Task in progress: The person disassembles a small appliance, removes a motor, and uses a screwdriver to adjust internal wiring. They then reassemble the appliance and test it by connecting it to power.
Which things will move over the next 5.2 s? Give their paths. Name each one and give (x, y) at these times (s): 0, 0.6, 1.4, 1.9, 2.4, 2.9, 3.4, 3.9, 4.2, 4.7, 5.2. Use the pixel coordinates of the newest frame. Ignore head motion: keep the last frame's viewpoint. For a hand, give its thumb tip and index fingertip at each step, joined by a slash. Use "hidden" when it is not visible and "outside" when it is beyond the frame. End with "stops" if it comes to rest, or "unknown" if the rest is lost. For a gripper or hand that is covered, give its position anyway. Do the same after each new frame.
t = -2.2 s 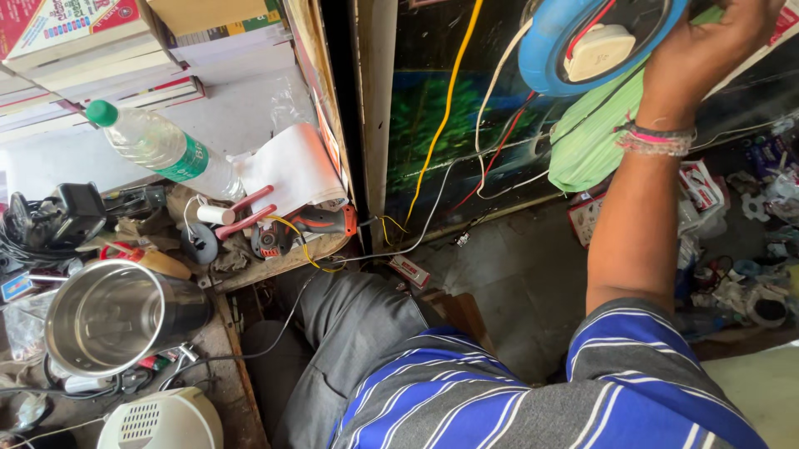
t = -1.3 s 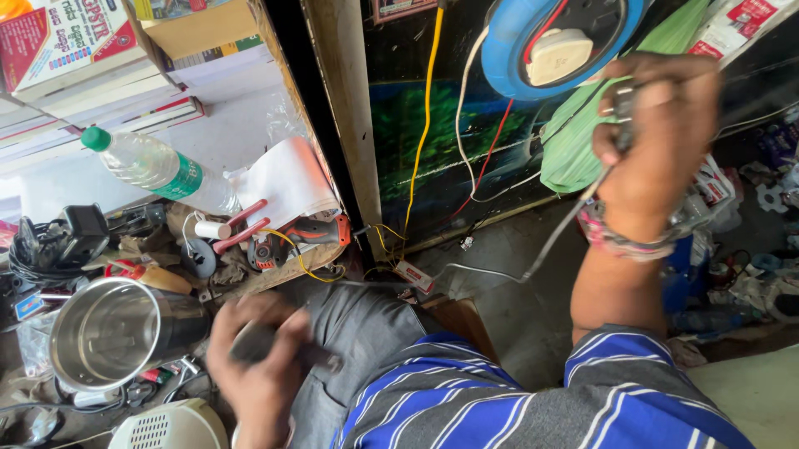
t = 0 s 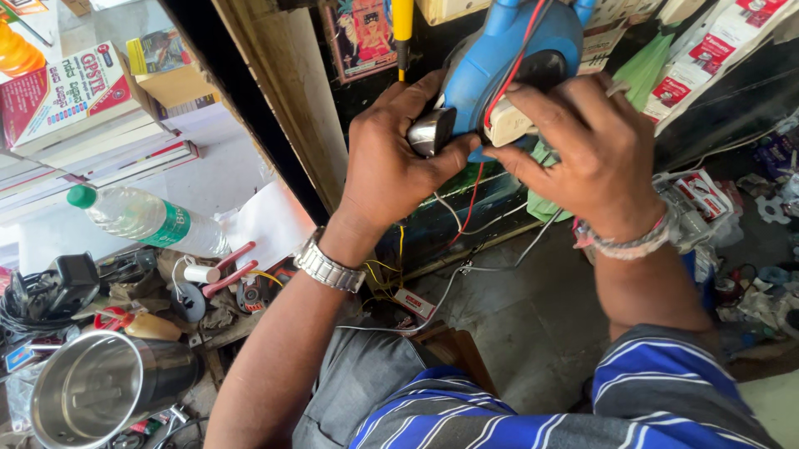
blue round extension reel: (514, 72) (474, 81) (481, 80) (484, 81) (496, 78) (503, 84) (513, 73) (510, 71) (511, 70) hidden hidden
white plug with red and black wires: (509, 120) (587, 157) (618, 22) (615, 18) (612, 16) (609, 14) (609, 14) (609, 14) (609, 14) hidden hidden
black plug with grey cord: hidden (643, 170) (667, 38) (652, 74) (637, 114) (619, 158) (532, 114) (544, 107) (536, 89) hidden hidden
black handle-shaped appliance part: (431, 132) (397, 120) (396, 128) (407, 129) (414, 125) (426, 136) (441, 141) (448, 146) (441, 142) (283, 318) (241, 415)
left hand: (468, 143)/(443, 71) (435, 130)/(417, 61) (433, 131)/(405, 66) (442, 132)/(417, 72) (448, 130)/(425, 71) (461, 142)/(434, 82) (479, 147)/(444, 86) (485, 153)/(449, 100) (472, 152)/(451, 96) (311, 299)/(280, 301) outside
right hand: (498, 146)/(519, 92) (548, 172)/(610, 119) (658, 22)/outside (604, 66)/(602, 24) (633, 38)/(611, 15) (573, 166)/(633, 121) (516, 140)/(554, 94) (526, 104)/(554, 82) (519, 96)/(551, 76) (379, 329)/(389, 292) outside/(216, 435)

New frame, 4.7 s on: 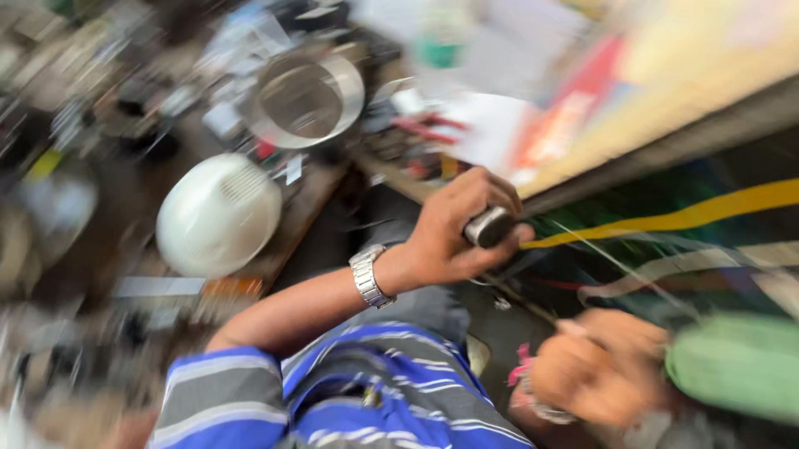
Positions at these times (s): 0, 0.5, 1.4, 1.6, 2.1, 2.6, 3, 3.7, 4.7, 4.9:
black handle-shaped appliance part: (491, 227) (326, 230) (325, 170) (326, 171) (318, 174) (252, 228) (256, 224) (180, 195) (202, 179) (203, 182)
white dome-shaped vented appliance: (218, 215) (218, 215) (245, 180) (245, 180) (237, 186) (211, 214) (204, 213) stops
stainless steel mixer jar: (306, 100) (306, 100) (306, 100) (306, 100) (306, 100) (306, 100) (306, 100) (306, 100) (360, 13) outside
left hand: (524, 239)/(510, 216) (245, 258)/(207, 244) (232, 212)/(175, 204) (231, 213)/(173, 201) (232, 227)/(202, 232) (197, 235)/(166, 241) (208, 240)/(159, 230) (204, 190)/(196, 184) (215, 172)/(200, 162) (218, 174)/(201, 165)
right hand: (563, 322)/(610, 311) (298, 253)/(300, 222) (295, 193)/(295, 161) (296, 193)/(296, 162) (285, 199)/(289, 164) (251, 228)/(239, 192) (247, 234)/(234, 193) (285, 264)/(283, 205) (381, 79)/(405, 58) (354, 38)/(386, 15)

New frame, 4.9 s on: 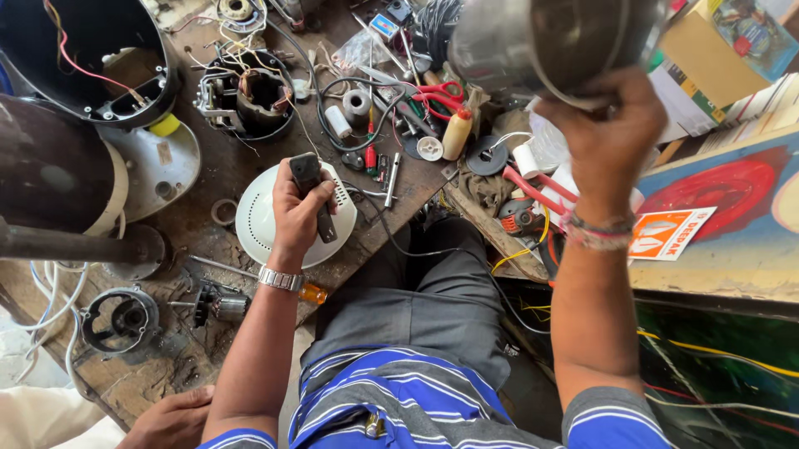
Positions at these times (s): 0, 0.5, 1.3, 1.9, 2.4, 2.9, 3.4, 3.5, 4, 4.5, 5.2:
black handle-shaped appliance part: (312, 187) (309, 187) (308, 190) (311, 187) (330, 184) (339, 170) stops
stainless steel mixer jar: (556, 37) outside (323, 25) stops
green-handled screwdriver: hidden hidden hidden hidden (444, 114) (430, 164) (391, 152) (390, 153) (388, 158) (387, 162) (402, 161)
left hand: (329, 183)/(316, 170) (328, 176)/(317, 171) (328, 182)/(316, 177) (329, 176)/(317, 170) (340, 179)/(332, 161) (351, 165)/(346, 157) (356, 171)/(353, 158) (357, 173)/(354, 160) (360, 175)/(349, 159) (352, 167)/(344, 157) (357, 170)/(350, 161)
right hand: (534, 102)/(577, 90) (367, 28)/(385, 17) (409, 112)/(421, 110) (404, 96)/(410, 102) (439, 117)/(446, 107) (419, 163)/(438, 145) (374, 153)/(393, 141) (371, 154)/(388, 144) (363, 159)/(372, 159) (376, 154)/(392, 155) (388, 154)/(404, 152)

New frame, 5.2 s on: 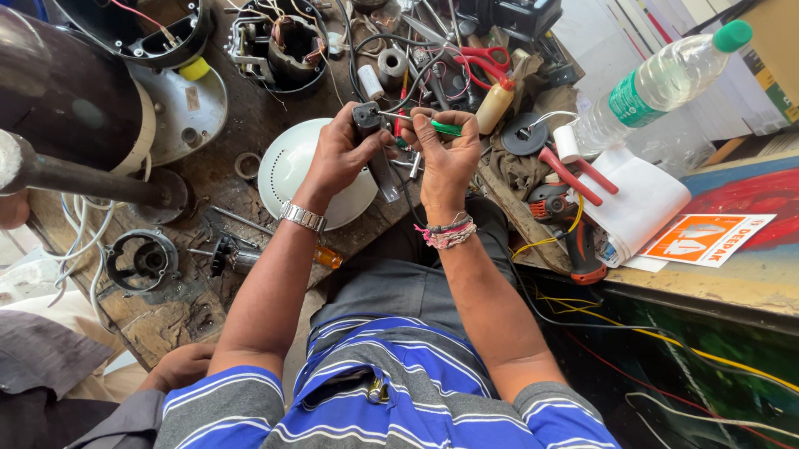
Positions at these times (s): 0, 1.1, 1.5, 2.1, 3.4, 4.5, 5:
green-handled screwdriver: (434, 126) (430, 125) (424, 128) (414, 129) (388, 128) (406, 126) (414, 143)
right hand: (420, 117)/(438, 116) (416, 118)/(431, 118) (410, 119)/(422, 123) (399, 123)/(411, 127) (386, 150)/(388, 155) (401, 137)/(411, 139) (401, 139)/(410, 136)

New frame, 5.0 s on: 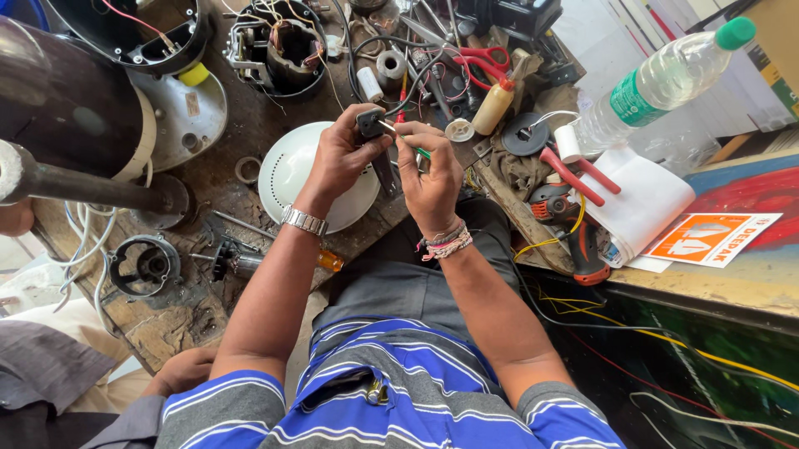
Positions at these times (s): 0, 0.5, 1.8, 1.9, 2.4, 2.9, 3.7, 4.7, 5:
black handle-shaped appliance part: (373, 133) (379, 135) (367, 130) (369, 131) (373, 133) (382, 172) hidden (376, 132) (377, 134)
green-handled screwdriver: (412, 145) (415, 130) (382, 130) (381, 131) (448, 107) (401, 128) (366, 165) (464, 134) (430, 125)
left hand: (389, 141)/(382, 113) (390, 142)/(384, 114) (381, 145)/(382, 113) (381, 148)/(383, 115) (387, 140)/(384, 112) (380, 144)/(380, 113) (356, 123)/(367, 117) (389, 138)/(384, 108) (391, 142)/(388, 112)
right hand: (399, 140)/(408, 138) (399, 129)/(405, 118) (379, 130)/(383, 116) (380, 134)/(389, 117) (433, 101)/(448, 69) (354, 124)/(361, 68) (339, 132)/(345, 101) (438, 137)/(444, 105) (418, 131)/(425, 112)

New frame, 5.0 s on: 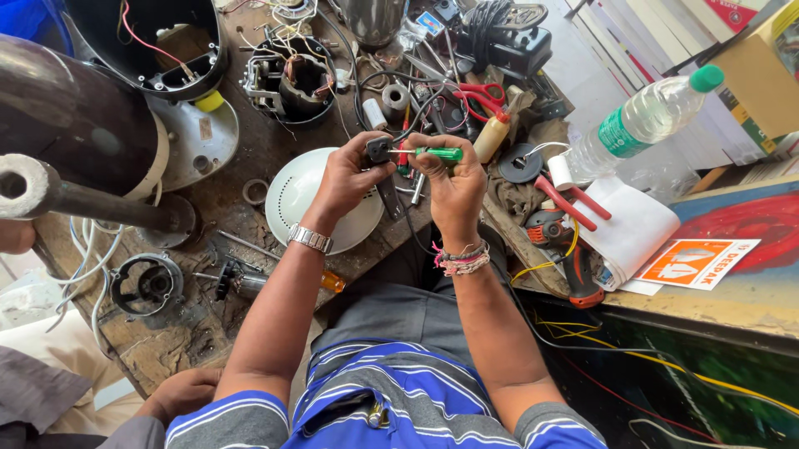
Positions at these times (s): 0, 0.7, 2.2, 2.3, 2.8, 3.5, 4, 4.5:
green-handled screwdriver: (432, 152) (416, 161) (430, 162) (427, 163) (438, 160) (471, 209) (466, 206) (436, 178)
right hand: (421, 157)/(427, 140) (403, 159)/(411, 150) (422, 159)/(430, 152) (415, 160)/(424, 153) (428, 156)/(434, 151) (463, 220)/(473, 217) (464, 212)/(471, 201) (433, 184)/(441, 172)

